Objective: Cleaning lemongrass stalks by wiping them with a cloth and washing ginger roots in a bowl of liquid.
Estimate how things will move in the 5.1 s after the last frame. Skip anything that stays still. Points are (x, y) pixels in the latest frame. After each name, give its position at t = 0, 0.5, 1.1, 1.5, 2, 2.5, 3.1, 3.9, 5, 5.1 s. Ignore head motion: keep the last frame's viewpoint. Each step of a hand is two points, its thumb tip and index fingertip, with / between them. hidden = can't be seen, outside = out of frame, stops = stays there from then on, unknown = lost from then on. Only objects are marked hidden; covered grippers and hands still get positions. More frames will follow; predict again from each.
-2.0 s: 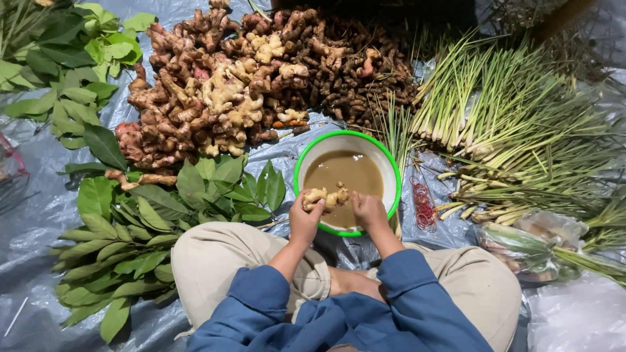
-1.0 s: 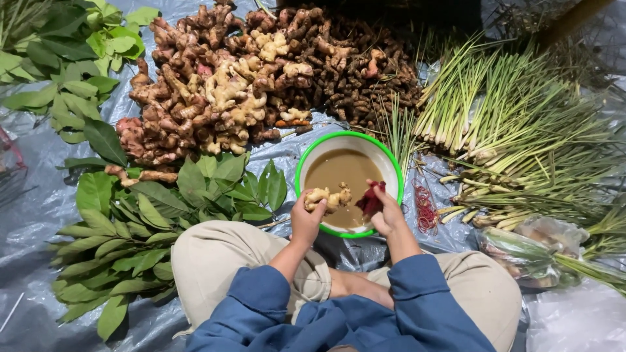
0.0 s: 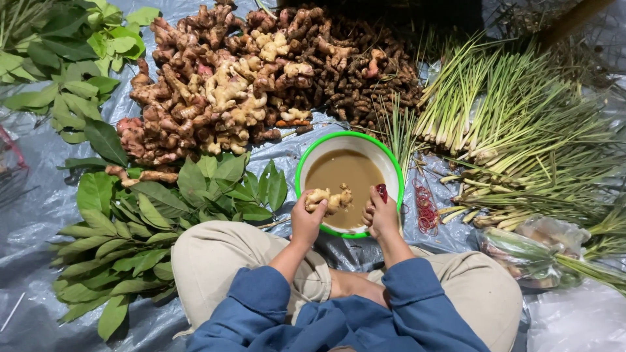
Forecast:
pale knobby ginger root: (329, 199) (328, 200) (330, 204) (340, 218) (339, 221) (342, 222) (340, 216) (347, 226) stops
dark red cloth: (380, 195) (371, 201) (377, 205) (368, 216) (364, 216) (363, 223) (368, 221) (368, 214) (369, 217) (368, 220)
left hand: (323, 201)/(319, 194) (324, 202)/(319, 193) (335, 213)/(323, 192) (346, 228)/(341, 205) (348, 231)/(347, 214) (347, 233)/(345, 212) (347, 228)/(341, 206) (348, 228)/(354, 227) (345, 233)/(351, 224) (344, 232)/(350, 223)
right hand: (374, 185)/(377, 201) (373, 185)/(370, 202) (377, 197)/(386, 186) (371, 202)/(366, 198) (351, 218)/(352, 210) (362, 206)/(358, 215) (382, 201)/(367, 199) (357, 215)/(360, 202) (365, 211)/(365, 195) (362, 215)/(359, 200)

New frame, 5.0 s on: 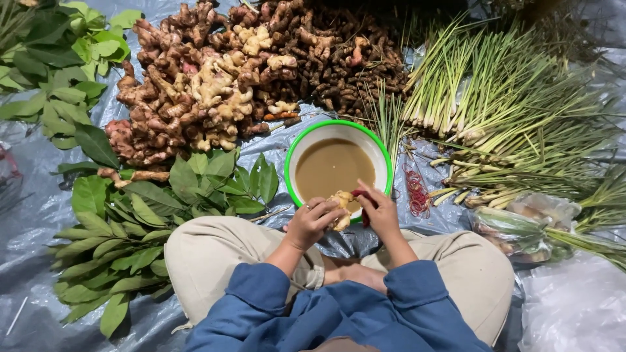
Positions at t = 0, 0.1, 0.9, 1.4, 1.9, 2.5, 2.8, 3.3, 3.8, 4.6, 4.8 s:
pale knobby ginger root: (340, 209) (342, 209) (328, 202) (331, 204) (331, 206) (334, 207) (332, 205) (335, 210) (336, 208) (324, 200) (324, 197)
dark red cloth: (364, 203) (363, 207) (375, 206) (360, 208) (358, 218) (358, 216) (365, 213) (361, 216) (362, 223) (354, 219) (358, 217)
left hand: (338, 220)/(345, 211) (338, 219)/(344, 210) (334, 207)/(321, 201) (333, 206)/(323, 205) (337, 215)/(327, 201) (337, 216)/(328, 202) (336, 213)/(326, 201) (340, 216)/(335, 205) (338, 216)/(331, 202) (324, 200)/(310, 181) (333, 209)/(313, 174)
right hand: (359, 198)/(359, 182) (357, 202)/(353, 188) (385, 187)/(377, 185) (371, 196)/(360, 184) (356, 205)/(350, 197) (357, 199)/(356, 212) (374, 194)/(362, 206) (348, 205)/(351, 208) (361, 197)/(361, 217) (354, 200)/(346, 195) (353, 202)/(353, 195)

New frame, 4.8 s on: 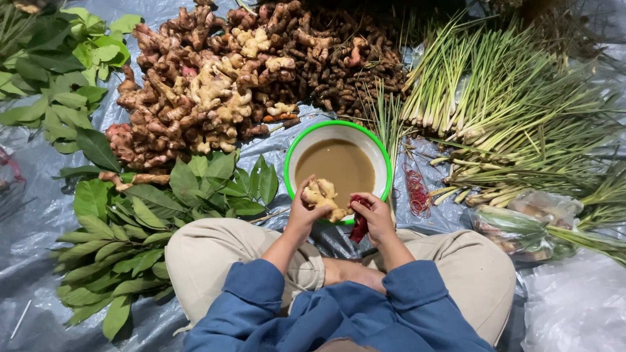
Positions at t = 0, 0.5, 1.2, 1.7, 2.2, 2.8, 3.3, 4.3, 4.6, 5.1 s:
left hand: (334, 209)/(313, 175) (330, 202)/(321, 186) (331, 206)/(321, 186) (333, 207)/(324, 188) (330, 204)/(321, 187) (329, 208)/(319, 193) (332, 212)/(324, 196) (335, 216)/(320, 189) (335, 220)/(321, 195) (337, 221)/(325, 197)
right hand: (353, 202)/(353, 195) (357, 198)/(365, 196) (355, 196)/(359, 193) (353, 200)/(355, 199) (361, 194)/(353, 195) (337, 210)/(340, 201) (350, 201)/(351, 215) (355, 196)/(346, 198) (342, 206)/(344, 209) (348, 203)/(351, 214)

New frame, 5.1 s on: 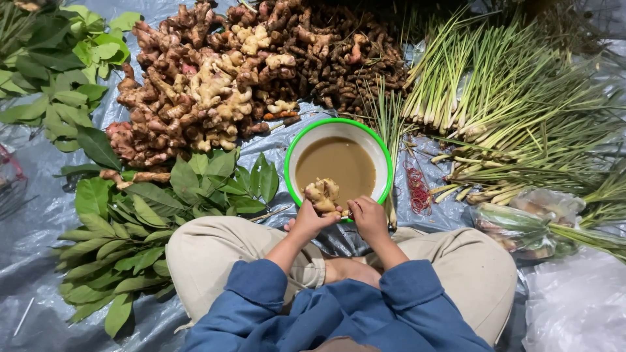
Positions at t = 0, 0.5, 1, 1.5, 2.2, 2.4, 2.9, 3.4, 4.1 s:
pale knobby ginger root: (324, 196) (319, 191) (320, 194) (321, 194) (324, 194) (325, 194) (329, 212) (323, 213) (338, 231)
left hand: (339, 220)/(326, 195) (335, 212)/(316, 188) (339, 215)/(318, 188) (339, 213)/(320, 188) (340, 217)/(321, 190) (340, 214)/(322, 189) (343, 220)/(342, 203) (339, 212)/(339, 203) (334, 247)/(351, 220)
right hand: (349, 201)/(353, 212) (353, 198)/(347, 195) (340, 203)/(344, 214) (357, 194)/(347, 199) (345, 202)/(348, 206) (348, 200)/(349, 204) (355, 197)/(354, 196) (365, 192)/(363, 186) (365, 192)/(374, 198)

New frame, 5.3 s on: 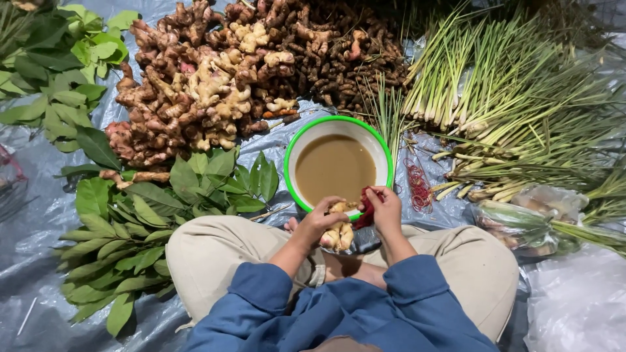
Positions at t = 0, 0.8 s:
right hand: (363, 192)/(364, 188) (350, 199)/(352, 189)

